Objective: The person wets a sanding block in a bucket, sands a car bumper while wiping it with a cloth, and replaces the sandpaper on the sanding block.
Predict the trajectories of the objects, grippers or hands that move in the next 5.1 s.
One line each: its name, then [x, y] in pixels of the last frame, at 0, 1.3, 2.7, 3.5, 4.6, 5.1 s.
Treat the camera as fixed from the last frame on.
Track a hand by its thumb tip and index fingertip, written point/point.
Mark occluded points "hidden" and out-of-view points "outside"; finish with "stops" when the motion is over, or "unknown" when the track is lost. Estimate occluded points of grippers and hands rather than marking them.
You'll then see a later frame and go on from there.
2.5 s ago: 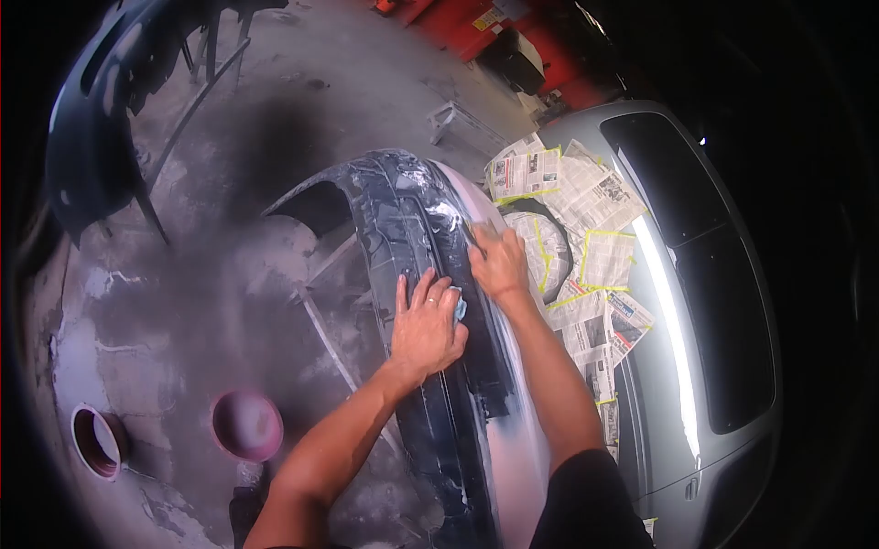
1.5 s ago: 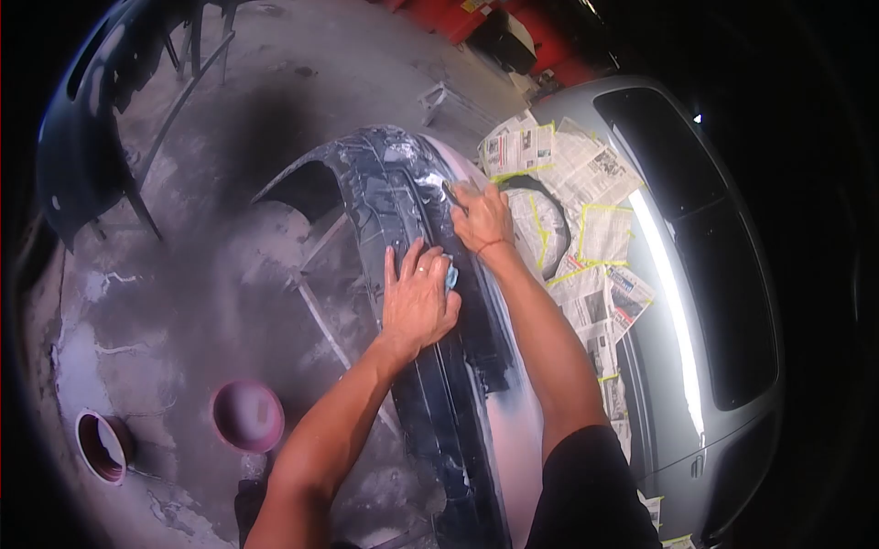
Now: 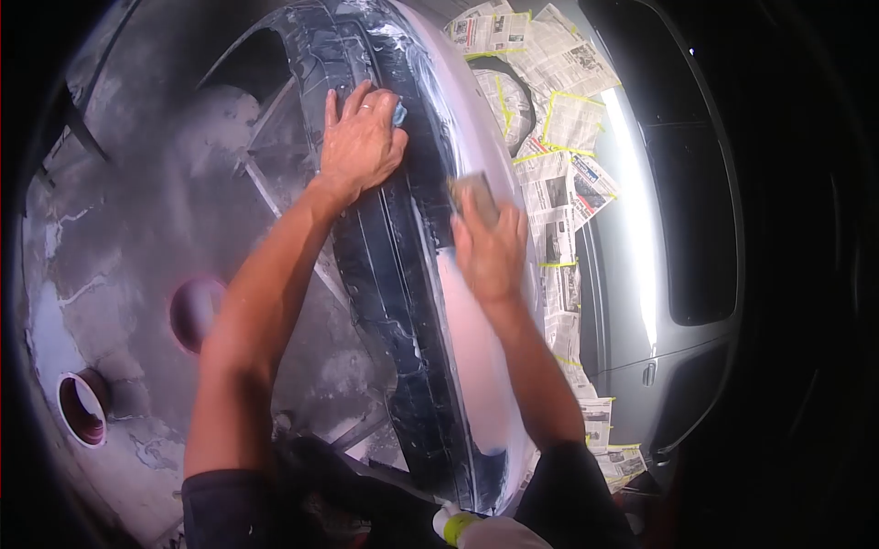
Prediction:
sanding block wrapped in sandpaper: [474, 199] [545, 486] [531, 482] outside [499, 533] [499, 534]
small light blue cloth: [397, 114] [544, 359] [535, 299] [512, 513] [535, 430] [520, 408]
left hand: [394, 132]/[391, 102] [527, 376]/[546, 362] [505, 318]/[539, 304] [501, 522]/[511, 516] [513, 442]/[536, 429] [517, 421]/[519, 398]
right hand: [460, 228]/[469, 198] [537, 491]/[550, 485] [518, 487]/[536, 481] outside [487, 534]/[502, 534] [487, 536]/[503, 536]

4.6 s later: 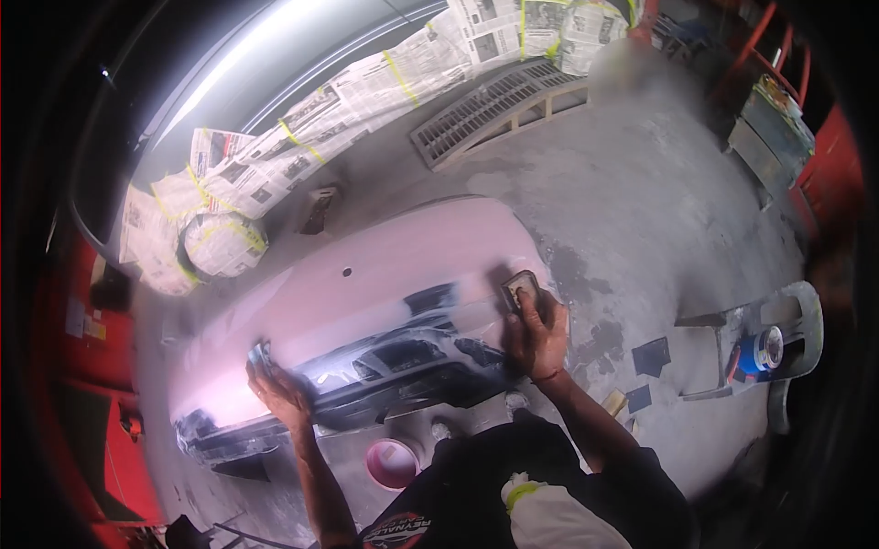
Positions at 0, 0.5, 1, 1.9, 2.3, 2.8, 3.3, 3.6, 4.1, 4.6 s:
sanding block wrapped in sandpaper: [522, 292] [521, 298] [629, 323] [554, 315] [552, 318] [446, 315] [383, 335] [385, 333] [387, 322] [415, 312]
small light blue cloth: [260, 355] [256, 365] [256, 365] [255, 368] [255, 368] [257, 372] [216, 361] [189, 366] [380, 243] [214, 332]
left hand: [280, 373]/[260, 351] [262, 372]/[247, 372] [262, 372]/[249, 371] [264, 376]/[244, 377] [265, 378]/[247, 377] [278, 381]/[254, 374] [213, 375]/[201, 364] [196, 363]/[192, 357] [406, 276]/[406, 262] [221, 349]/[218, 335]
right hand: [515, 319]/[521, 291] [513, 326]/[519, 298] [619, 330]/[631, 314] [546, 338]/[555, 310] [546, 333]/[547, 304] [458, 341]/[447, 315] [395, 350]/[376, 334] [398, 357]/[375, 332] [396, 344]/[380, 324] [423, 329]/[409, 309]

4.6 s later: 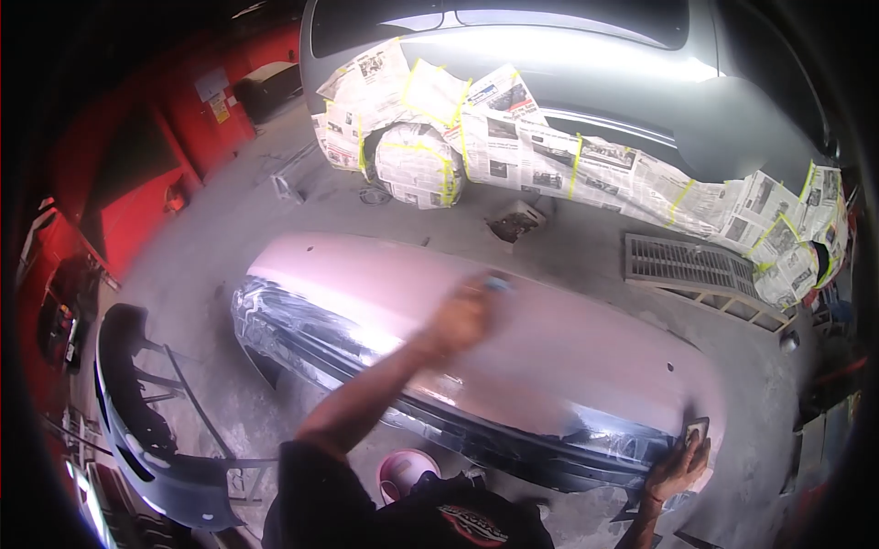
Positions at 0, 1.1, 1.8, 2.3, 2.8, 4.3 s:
sanding block wrapped in sandpaper: [695, 435] [697, 433] [716, 527] [731, 494] [728, 438] [738, 448]
small light blue cloth: [494, 285] [651, 328] [700, 376] [726, 404] [456, 313] [503, 371]
left hand: [485, 309]/[495, 292] [646, 352]/[652, 328] [717, 425]/[713, 420] [712, 418]/[726, 403] [467, 324]/[451, 302] [531, 383]/[504, 361]
right hand: [683, 447]/[698, 432] [685, 452]/[706, 433] [712, 529]/[719, 525] [723, 500]/[733, 491] [713, 457]/[733, 438] [727, 460]/[738, 441]

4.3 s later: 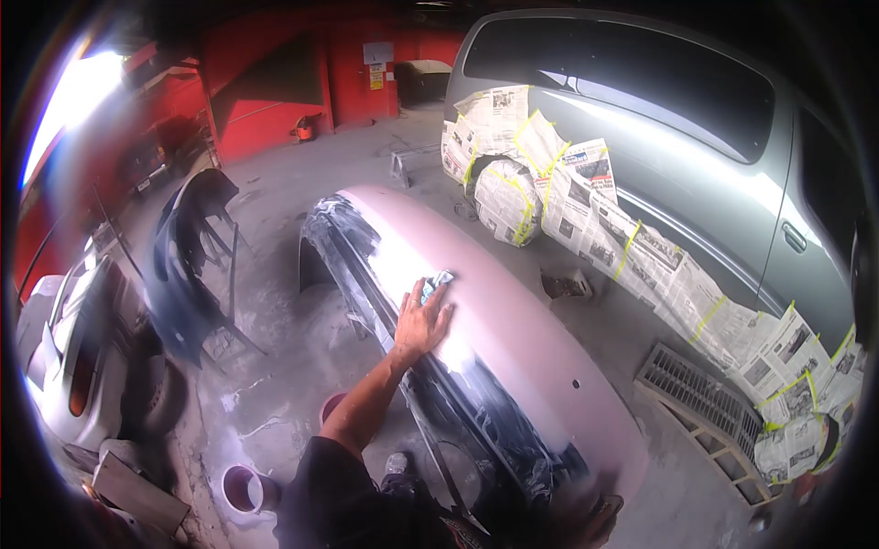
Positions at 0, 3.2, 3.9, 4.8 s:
sanding block wrapped in sandpaper: [604, 505] hidden [499, 328] [455, 269]
small light blue cloth: [435, 287] [337, 418] [381, 216] [329, 203]
left hand: [449, 307]/[441, 284] [335, 420]/[336, 415] [381, 228]/[382, 213] [339, 206]/[332, 198]
right hand: [585, 506]/[610, 499] [502, 324]/[519, 305] [488, 341]/[505, 322] [447, 286]/[453, 269]

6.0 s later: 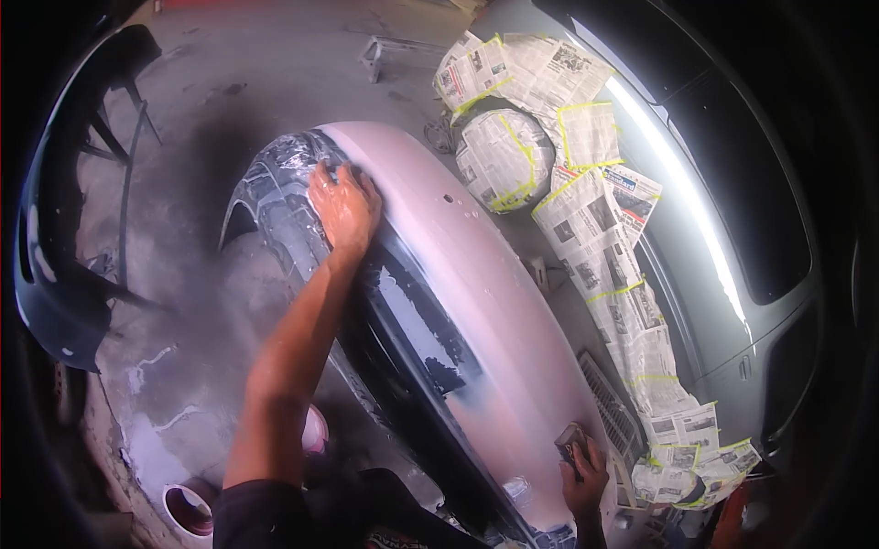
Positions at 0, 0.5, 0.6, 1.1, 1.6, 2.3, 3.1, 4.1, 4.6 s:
sanding block wrapped in sandpaper: [573, 443] [380, 160] [384, 168] [584, 475] [569, 451] [467, 274] [518, 369] [575, 419] [548, 385]
small light blue cloth: [334, 174] [333, 170] [328, 167] [360, 223] [369, 243] [365, 242] [365, 257] [358, 251] [350, 242]
left hand: [363, 178]/[346, 165] [356, 183]/[343, 160] [355, 186]/[342, 162] [380, 246]/[364, 211] [391, 276]/[380, 229] [391, 269]/[373, 223] [386, 267]/[377, 237] [375, 271]/[373, 233] [367, 259]/[366, 227]
right hand: [561, 464]/[572, 445] [377, 174]/[382, 152] [384, 186]/[385, 160] [575, 494]/[584, 477] [568, 468]/[572, 452] [474, 295]/[471, 267] [522, 390]/[518, 370] [579, 438]/[576, 422] [552, 406]/[551, 387]

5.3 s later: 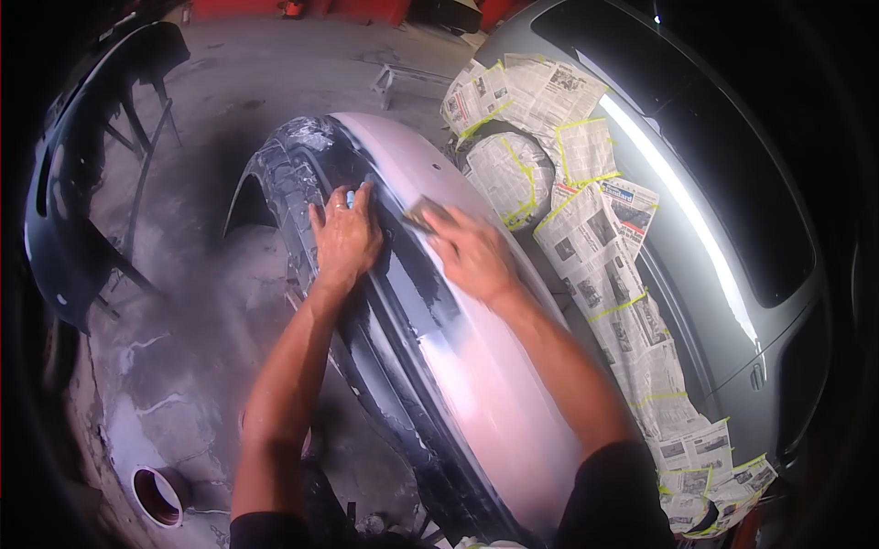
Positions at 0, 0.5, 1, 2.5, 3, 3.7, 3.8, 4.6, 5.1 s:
sanding block wrapped in sandpaper: [424, 217] [586, 468] [563, 430] [354, 124] [573, 434] [576, 489] [540, 418] [592, 534] [443, 263]
small light blue cloth: [352, 198] [344, 204] [356, 224] [361, 221] [357, 231] [403, 321] [403, 321] [404, 324] [398, 319]
left hand: [367, 216]/[364, 184] [362, 228]/[360, 188] [369, 257]/[369, 210] [372, 246]/[368, 206] [375, 263]/[376, 212] [421, 348]/[418, 303] [421, 346]/[411, 302] [419, 348]/[412, 304] [411, 342]/[400, 301]
right hand: [435, 239]/[427, 212] [580, 492]/[592, 469] [564, 451]/[566, 430] [361, 136]/[358, 122] [572, 457]/[579, 437] [566, 507]/[574, 491] [530, 439]/[535, 416] [577, 543]/[584, 532] [448, 295]/[448, 261]

